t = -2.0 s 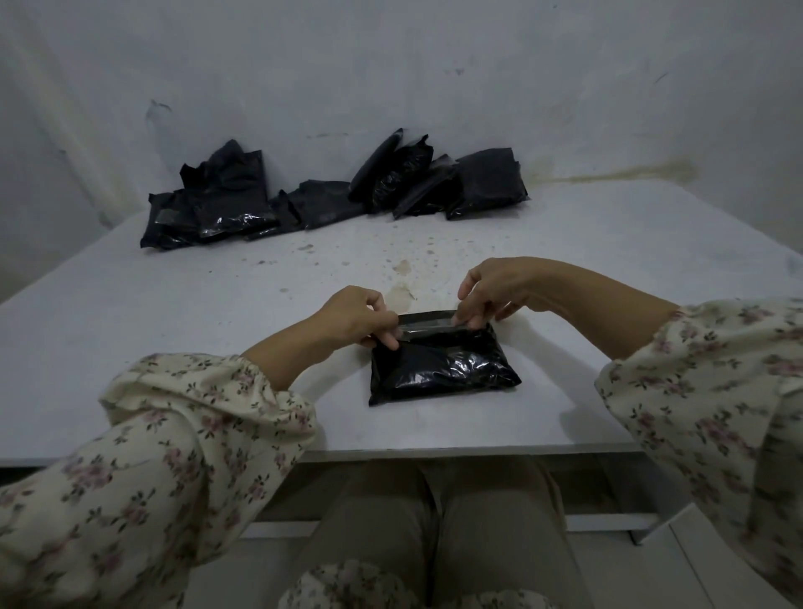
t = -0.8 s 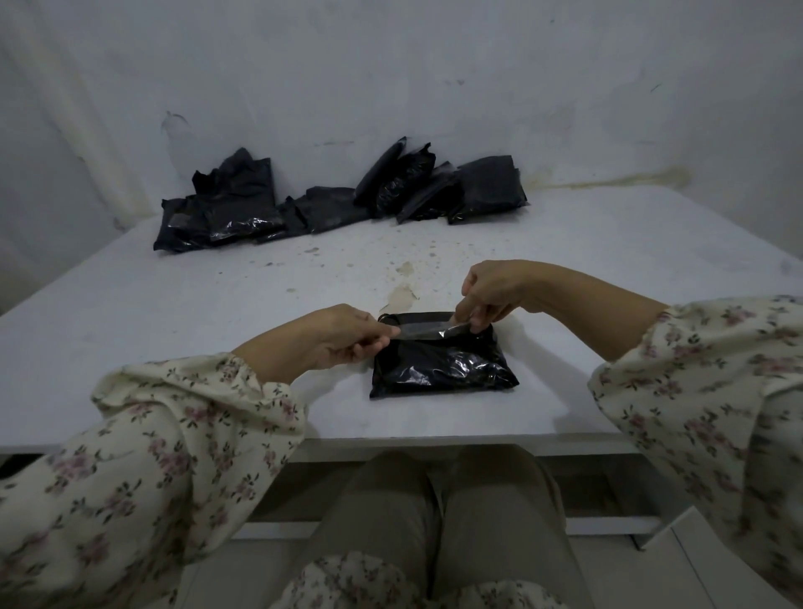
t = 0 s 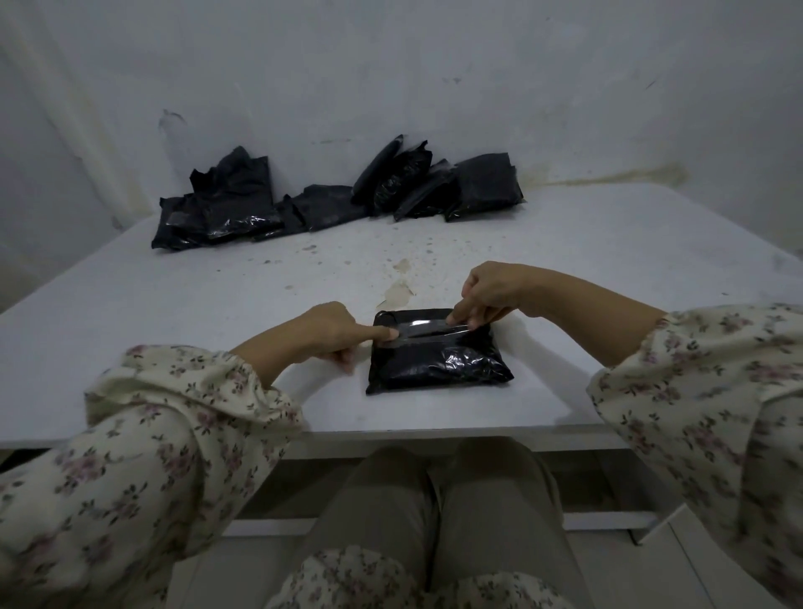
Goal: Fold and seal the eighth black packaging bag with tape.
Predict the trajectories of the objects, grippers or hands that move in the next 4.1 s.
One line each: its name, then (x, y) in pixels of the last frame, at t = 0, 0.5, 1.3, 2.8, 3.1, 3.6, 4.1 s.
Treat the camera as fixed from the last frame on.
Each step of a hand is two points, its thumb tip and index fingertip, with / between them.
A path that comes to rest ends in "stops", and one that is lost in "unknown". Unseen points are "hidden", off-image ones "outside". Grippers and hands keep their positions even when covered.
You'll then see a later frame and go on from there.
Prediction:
strip of clear tape: (424, 329) (448, 331) (455, 334) (437, 373) stops
left hand: (397, 330)/(357, 345) (436, 344)/(449, 306) (442, 325)/(435, 310) (428, 353)/(438, 322) (421, 372)/(431, 321) (379, 374)/(373, 350) (389, 365)/(395, 322)
right hand: (450, 325)/(466, 316) (462, 308)/(464, 307) (465, 314)/(475, 319) (497, 331)/(494, 302) (449, 370)/(428, 332) (428, 365)/(437, 330) (406, 381)/(394, 325)

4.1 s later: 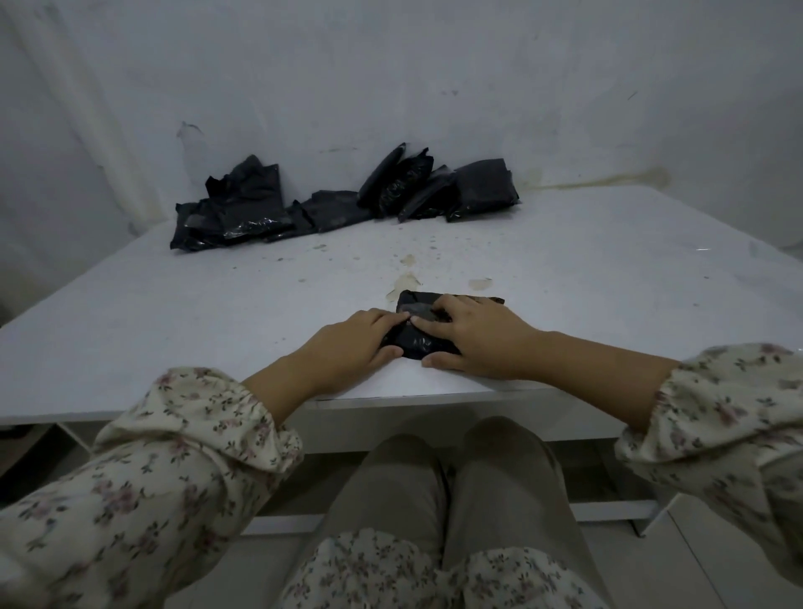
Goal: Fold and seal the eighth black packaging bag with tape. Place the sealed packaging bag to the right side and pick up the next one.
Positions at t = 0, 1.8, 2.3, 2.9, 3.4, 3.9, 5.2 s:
black plastic packaging bag: (437, 326) (477, 166) stops
black plastic packaging bag: (335, 210) (335, 210) (335, 210) (328, 207) (331, 203) (382, 259) (418, 293)
left hand: (401, 342)/(406, 305) (430, 196)/(438, 176) (315, 243)/(304, 229) (315, 234)/(305, 224) (302, 213)/(290, 217) (358, 269)/(363, 258) (371, 241)/(365, 264)
right hand: (419, 354)/(406, 306) (450, 183)/(464, 180) (342, 230)/(334, 216) (328, 237)/(323, 222) (347, 220)/(349, 209) (402, 251)/(401, 264) (427, 279)/(422, 275)

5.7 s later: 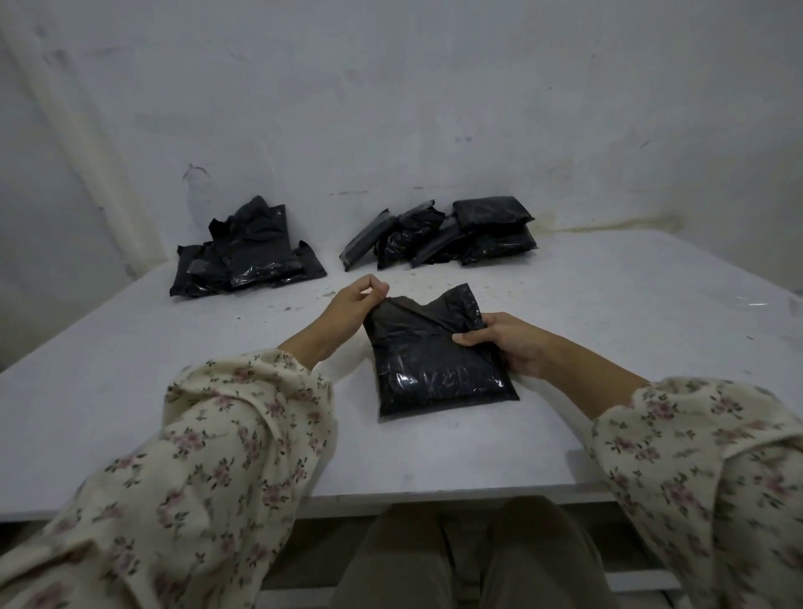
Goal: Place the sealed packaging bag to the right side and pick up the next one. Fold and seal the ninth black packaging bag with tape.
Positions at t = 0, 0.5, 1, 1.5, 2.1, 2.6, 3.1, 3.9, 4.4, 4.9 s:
black plastic packaging bag: (439, 358) (438, 347) (436, 348) (445, 375) (443, 379) (442, 375) (443, 385) (437, 380) (436, 387) (429, 378)
left hand: (391, 285)/(384, 303) (417, 330)/(413, 336) (432, 319)/(423, 329) (415, 357)/(417, 337) (409, 357)/(415, 335) (402, 337)/(397, 304) (430, 342)/(435, 345) (391, 352)/(414, 343) (410, 358)/(398, 343) (407, 342)/(409, 333)
right hand: (450, 344)/(444, 336) (447, 320)/(446, 324) (439, 315)/(439, 321) (462, 350)/(455, 332) (465, 358)/(460, 339) (458, 342)/(466, 338) (458, 346)/(448, 342) (445, 348)/(451, 366) (435, 347)/(438, 346) (437, 342)/(435, 338)

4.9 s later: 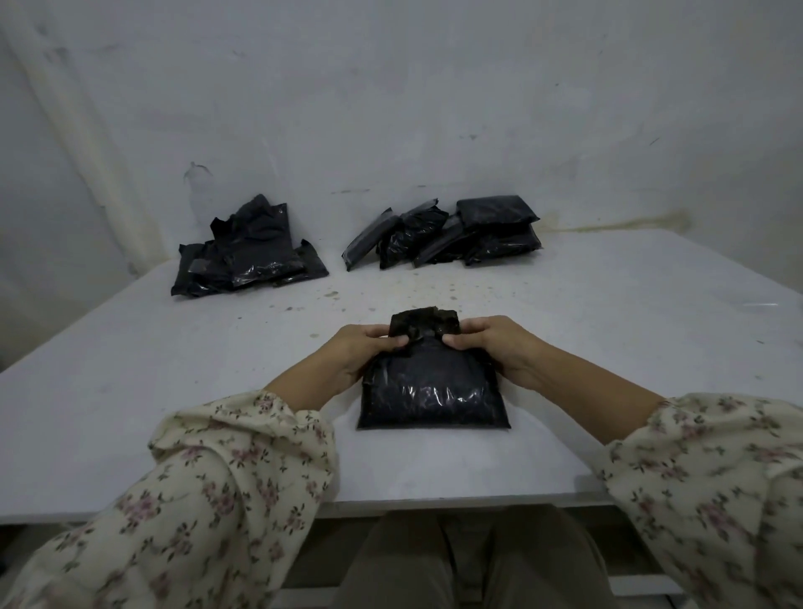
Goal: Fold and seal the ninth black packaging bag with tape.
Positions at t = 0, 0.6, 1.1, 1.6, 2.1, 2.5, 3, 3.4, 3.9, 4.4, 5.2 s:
black plastic packaging bag: (432, 380) (433, 393) (434, 400) (436, 406) (434, 409) (435, 417) (437, 415) (486, 378) (582, 341) (655, 321) (677, 307)
left hand: (409, 344)/(412, 335) (387, 360)/(407, 349) (383, 364)/(403, 346) (404, 384)/(407, 367) (385, 388)/(407, 380) (384, 395)/(406, 391) (401, 448)/(405, 401) (459, 388)/(468, 358) (600, 363)/(599, 332) (686, 337)/(669, 321) (705, 321)/(692, 308)
right hand: (440, 345)/(437, 340) (459, 352)/(450, 354) (465, 359)/(445, 351) (462, 347)/(456, 355) (457, 381)/(448, 374) (460, 396)/(451, 389) (478, 403)/(455, 396) (524, 374)/(500, 359) (636, 340)/(603, 326) (707, 319)/(683, 315) (722, 300)/(752, 280)

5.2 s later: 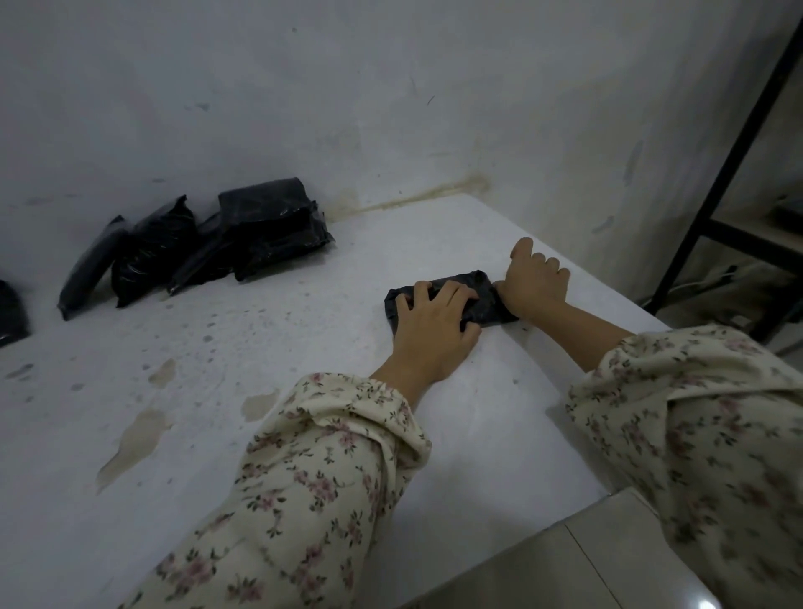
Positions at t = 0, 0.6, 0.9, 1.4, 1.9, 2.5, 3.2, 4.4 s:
black plastic packaging bag: (450, 304) (450, 302) (450, 302) (461, 302) (462, 301) (466, 300) (460, 294) (172, 447)
strip of clear tape: hidden hidden hidden hidden hidden (502, 245) (445, 212) (220, 340)
left hand: (472, 319)/(468, 298) (471, 318)/(468, 296) (472, 319)/(468, 297) (479, 319)/(478, 298) (481, 319)/(480, 294) (483, 319)/(483, 295) (481, 310)/(477, 288) (177, 435)/(208, 420)
right hand: (499, 279)/(522, 253) (501, 257)/(541, 247) (530, 265)/(553, 252) (533, 268)/(532, 264) (517, 265)/(522, 254) (519, 246)/(513, 231) (472, 214)/(461, 202) (216, 307)/(218, 325)

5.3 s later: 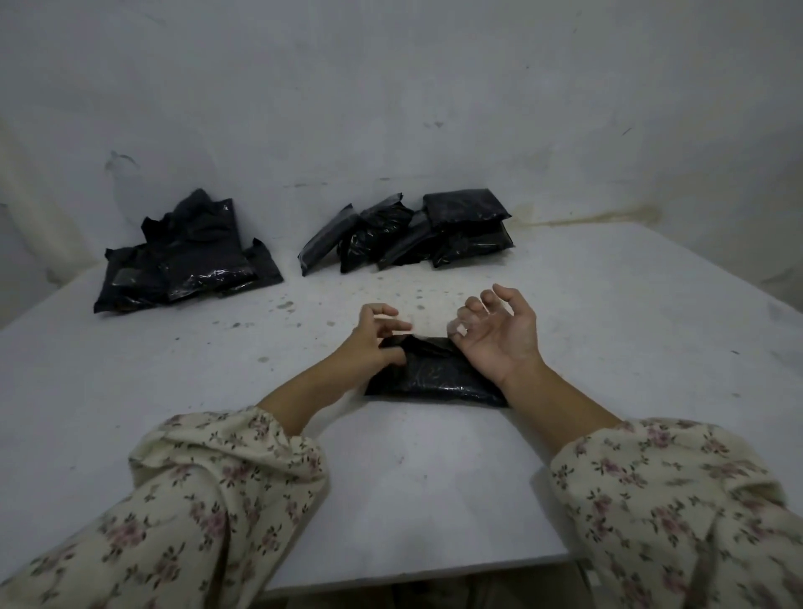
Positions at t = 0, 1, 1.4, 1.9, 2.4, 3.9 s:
strip of clear tape: (467, 325) (439, 288) (412, 281) (416, 306) (397, 281) (397, 316)
left hand: (403, 353)/(400, 319) (410, 336)/(386, 300) (420, 306)/(398, 269) (398, 292)/(390, 285) (396, 258)/(389, 258) (376, 284)/(372, 282)
right hand: (488, 287)/(490, 303) (467, 249)/(467, 267) (468, 247)/(468, 264) (430, 275)/(437, 284) (451, 287)/(465, 281) (433, 299)/(436, 298)

